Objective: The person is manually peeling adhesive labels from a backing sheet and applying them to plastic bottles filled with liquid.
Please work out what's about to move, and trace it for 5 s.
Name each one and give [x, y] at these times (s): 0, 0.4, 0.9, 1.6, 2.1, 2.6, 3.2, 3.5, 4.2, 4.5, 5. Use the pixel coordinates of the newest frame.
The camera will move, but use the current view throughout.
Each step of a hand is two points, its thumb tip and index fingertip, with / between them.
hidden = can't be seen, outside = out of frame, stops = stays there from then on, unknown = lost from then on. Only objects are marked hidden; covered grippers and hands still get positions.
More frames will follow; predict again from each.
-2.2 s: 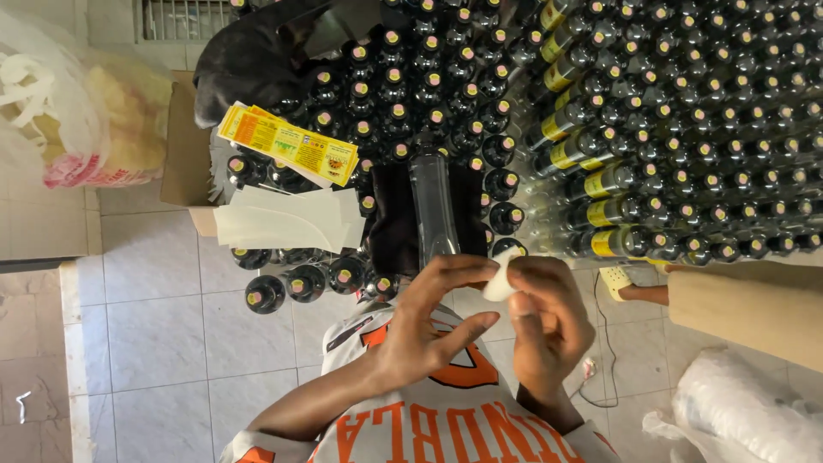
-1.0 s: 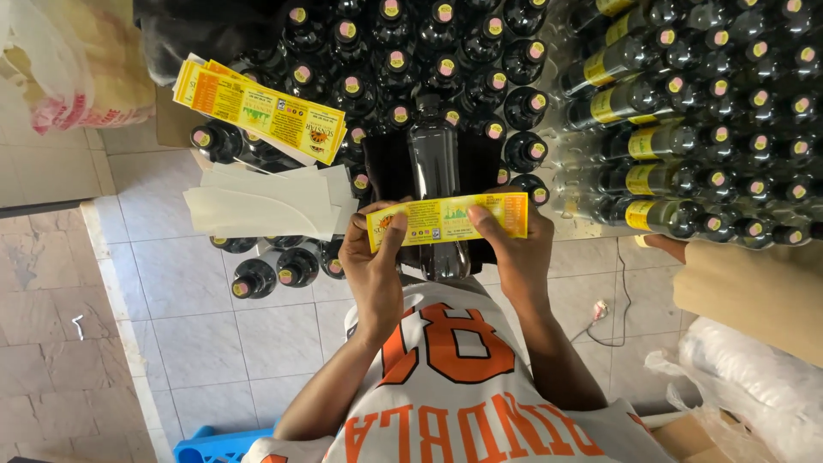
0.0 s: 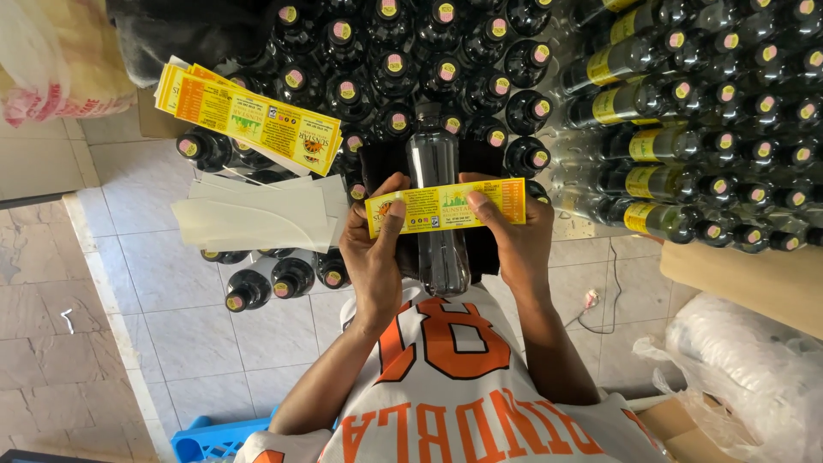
clear plastic bottle with black cap: [437, 195] [437, 195] [437, 195] [439, 198] [552, 266] [566, 191] [545, 239] [566, 246] [523, 219] [533, 212] [561, 222]
yellow adhesive label: [445, 207] [446, 206] [445, 205] [451, 202] [562, 326] [560, 236] [552, 295] [565, 307] [545, 242] [548, 245] [569, 262]
left hand: [401, 202]/[389, 214] [400, 202]/[388, 213] [401, 202]/[388, 213] [411, 200]/[404, 211] [497, 294]/[455, 303] [517, 287]/[494, 268] [516, 301]/[561, 265] [541, 335]/[577, 243] [561, 262]/[514, 174] [562, 274]/[500, 184] [576, 277]/[548, 190]
right hand: [464, 194]/[465, 188] [464, 194]/[465, 189] [466, 194]/[467, 188] [462, 194]/[469, 198] [566, 411]/[525, 254] [498, 276]/[522, 223] [494, 265]/[554, 227] [495, 273]/[567, 223] [535, 305]/[525, 234] [546, 294]/[548, 241] [563, 314]/[602, 262]

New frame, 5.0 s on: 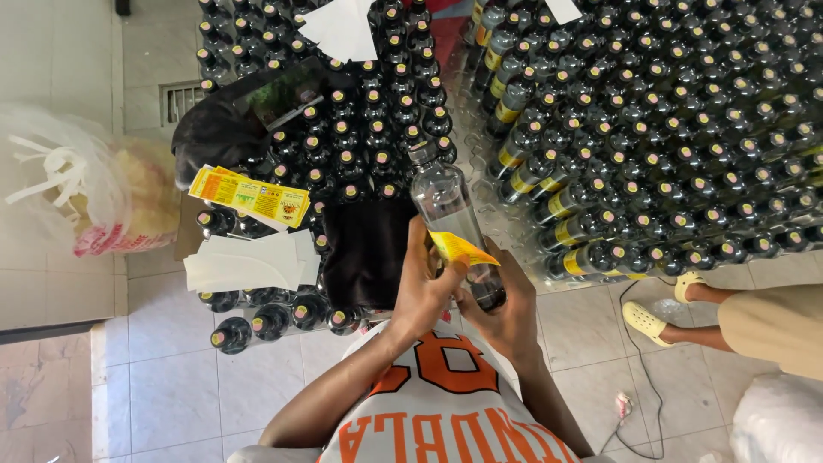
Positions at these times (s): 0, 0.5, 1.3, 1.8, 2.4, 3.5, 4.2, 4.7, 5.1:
clear plastic bottle with black cap: [454, 228] [458, 233] [459, 234] [461, 238] [518, 252] [554, 201] [537, 204] stops
clear plastic bottle with black cap: [465, 267] [465, 267] [465, 267] [465, 267] [465, 267] [465, 267] [471, 285] [398, 239] [376, 239]
yellow adhesive label: [459, 250] [463, 253] [469, 247] [470, 248] [516, 271] [534, 209] [526, 208] stops
left hand: [467, 261]/[439, 206] [468, 244]/[435, 193] [481, 243]/[454, 197] [492, 244]/[475, 205] [556, 294]/[527, 259] [422, 281]/[423, 260] [380, 275]/[382, 260] [344, 262]/[344, 243] [329, 261]/[317, 238]
right hand: [459, 287]/[479, 244] [460, 287]/[495, 246] [474, 276]/[510, 248] [477, 277]/[511, 253] [598, 289]/[602, 252] [548, 207]/[562, 184] [458, 302]/[480, 280] [389, 256]/[421, 242] [364, 246]/[392, 240]

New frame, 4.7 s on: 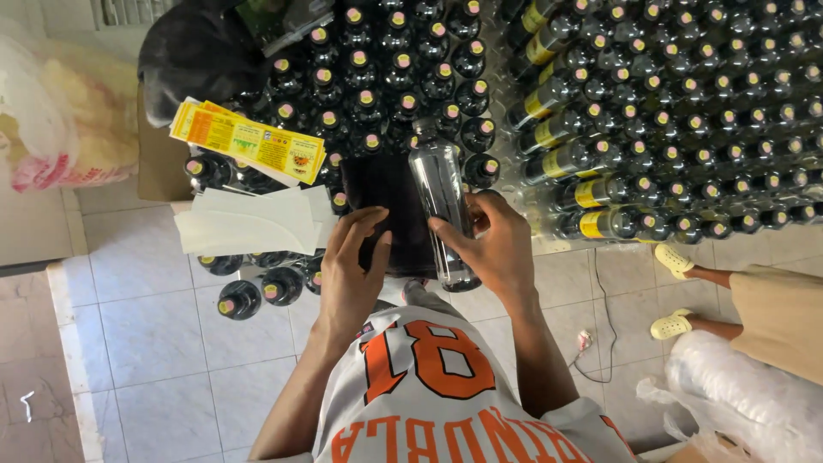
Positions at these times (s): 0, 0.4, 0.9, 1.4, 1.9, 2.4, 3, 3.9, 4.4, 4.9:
clear plastic bottle with black cap: [441, 206] [403, 201] [398, 196] [390, 192] [389, 194] [414, 195] stops
yellow adhesive label: hidden hidden hidden hidden hidden hidden [255, 142] [255, 142] [258, 139] [273, 140]
left hand: [385, 234]/[385, 213] [360, 229]/[345, 201] [356, 215]/[342, 190] [357, 209]/[354, 201] [358, 205]/[356, 193] [360, 213]/[354, 194] [362, 228]/[346, 199] [331, 178]/[309, 151] [317, 169]/[312, 151] [304, 159]/[298, 148]
right hand: [432, 226]/[462, 208] [399, 212]/[426, 203] [406, 209]/[428, 194] [413, 198]/[429, 177] [387, 216]/[425, 176] [437, 204]/[447, 192] [449, 204]/[439, 175] [441, 172]/[427, 140] [488, 270]/[470, 257] [571, 435]/[536, 408]

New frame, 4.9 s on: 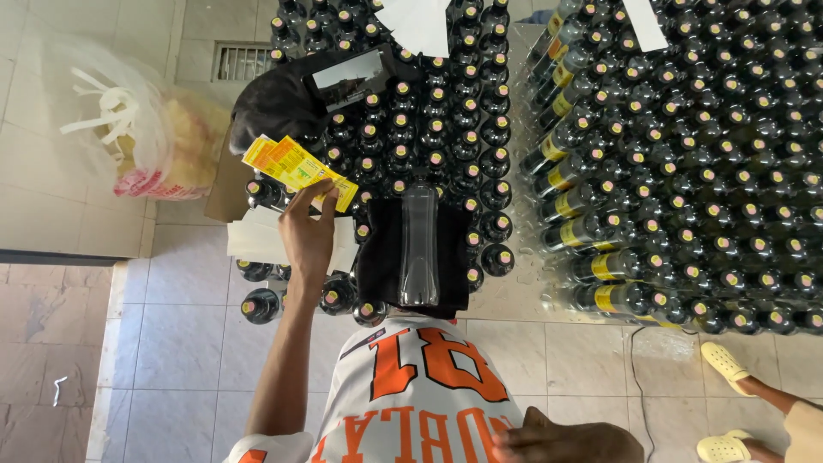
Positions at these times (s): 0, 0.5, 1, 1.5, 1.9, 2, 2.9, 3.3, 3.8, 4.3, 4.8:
yellow adhesive label: [312, 175] [309, 191] [479, 271] [494, 291] [460, 265] [449, 262] [490, 277] [458, 288] [424, 278] [412, 295] [395, 276]
left hand: [333, 193]/[331, 184] [277, 211]/[271, 199] [460, 267]/[459, 251] [477, 275]/[486, 265] [415, 251]/[423, 232] [403, 244]/[403, 223] [466, 339]/[487, 268] [432, 279]/[466, 277] [413, 274]/[435, 250] [396, 276]/[425, 273] [292, 298]/[370, 235]
right hand: outside/[503, 462] [543, 459]/outside [465, 271]/[484, 239] [492, 270]/[486, 264] [519, 280]/[513, 269] [512, 293]/[505, 283] [492, 297]/[494, 292] [471, 297]/[459, 284] [451, 287]/[439, 270] [432, 309]/[411, 287] [433, 291]/[427, 269]

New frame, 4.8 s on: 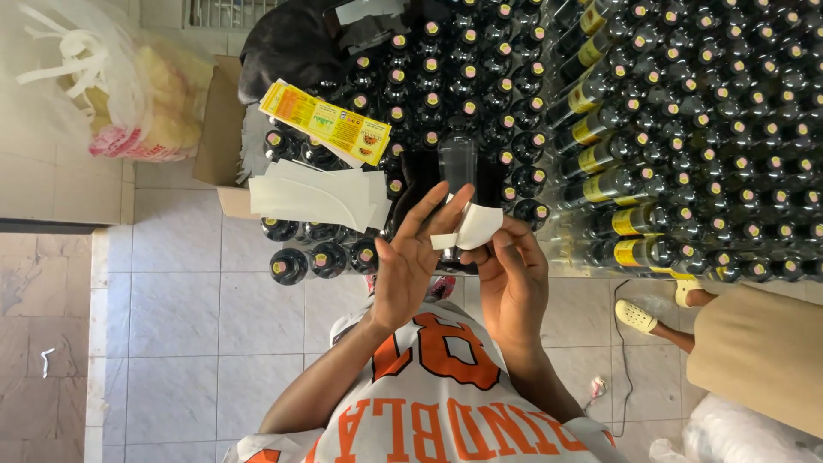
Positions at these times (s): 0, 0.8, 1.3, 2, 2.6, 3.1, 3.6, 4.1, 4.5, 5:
yellow adhesive label: [477, 225] [458, 212] [582, 240] [440, 218] [473, 206] [471, 182] stops
white backing paper strip: [445, 240] [318, 201] [318, 192] stops
left hand: [378, 248]/[443, 183] [262, 177]/[284, 155] [273, 168]/[240, 154] [406, 216]/[407, 213] [447, 196]/[442, 197] [442, 177]/[439, 183] [443, 172]/[440, 177] stops
right hand: [501, 242]/[491, 221] [521, 237]/[522, 223] [620, 269]/[630, 261] [476, 277]/[458, 266] [497, 205]/[498, 208] [488, 174]/[492, 174] [488, 174]/[495, 179] [488, 172]/[493, 178] [485, 171]/[491, 176] [486, 177]/[493, 183]

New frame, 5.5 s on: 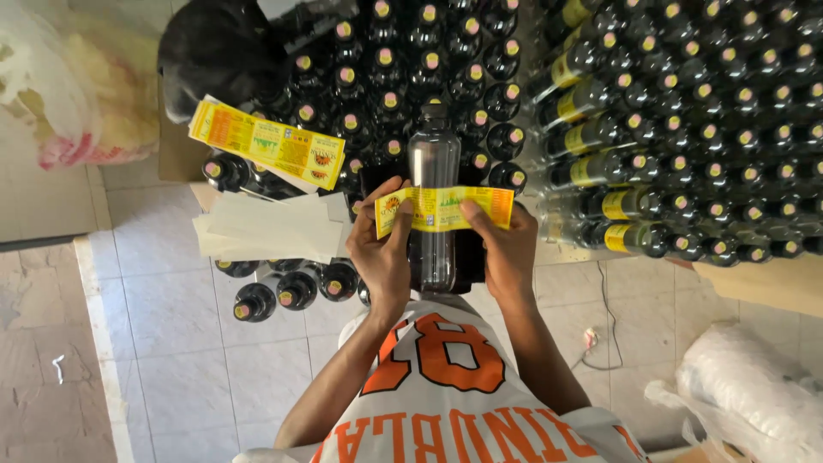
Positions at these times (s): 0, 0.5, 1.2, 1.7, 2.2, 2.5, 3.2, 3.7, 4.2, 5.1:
clear plastic bottle with black cap: [435, 197] [525, 195] [536, 231] [513, 228] [474, 208] [481, 212] [507, 217] [512, 230] [532, 232] [578, 246]
yellow adhesive label: [444, 208] [517, 238] [542, 285] [534, 280] [501, 232] [499, 241] [526, 240] [539, 252] [556, 250] [586, 268]
left hand: [410, 206]/[407, 216] [496, 240]/[471, 216] [501, 305]/[519, 253] [529, 301]/[518, 225] [497, 257]/[465, 189] [494, 241]/[450, 176] [537, 246]/[490, 180] [547, 248]/[521, 192] [597, 276]/[581, 230] [625, 283]/[601, 236]
right hand: [462, 208]/[468, 203] [470, 282]/[495, 212] [475, 251]/[518, 219] [471, 272]/[514, 235] [482, 289]/[494, 230] [487, 293]/[510, 254] [518, 272]/[574, 252] [527, 283]/[579, 267] [543, 282]/[591, 273] [680, 307]/[713, 249]

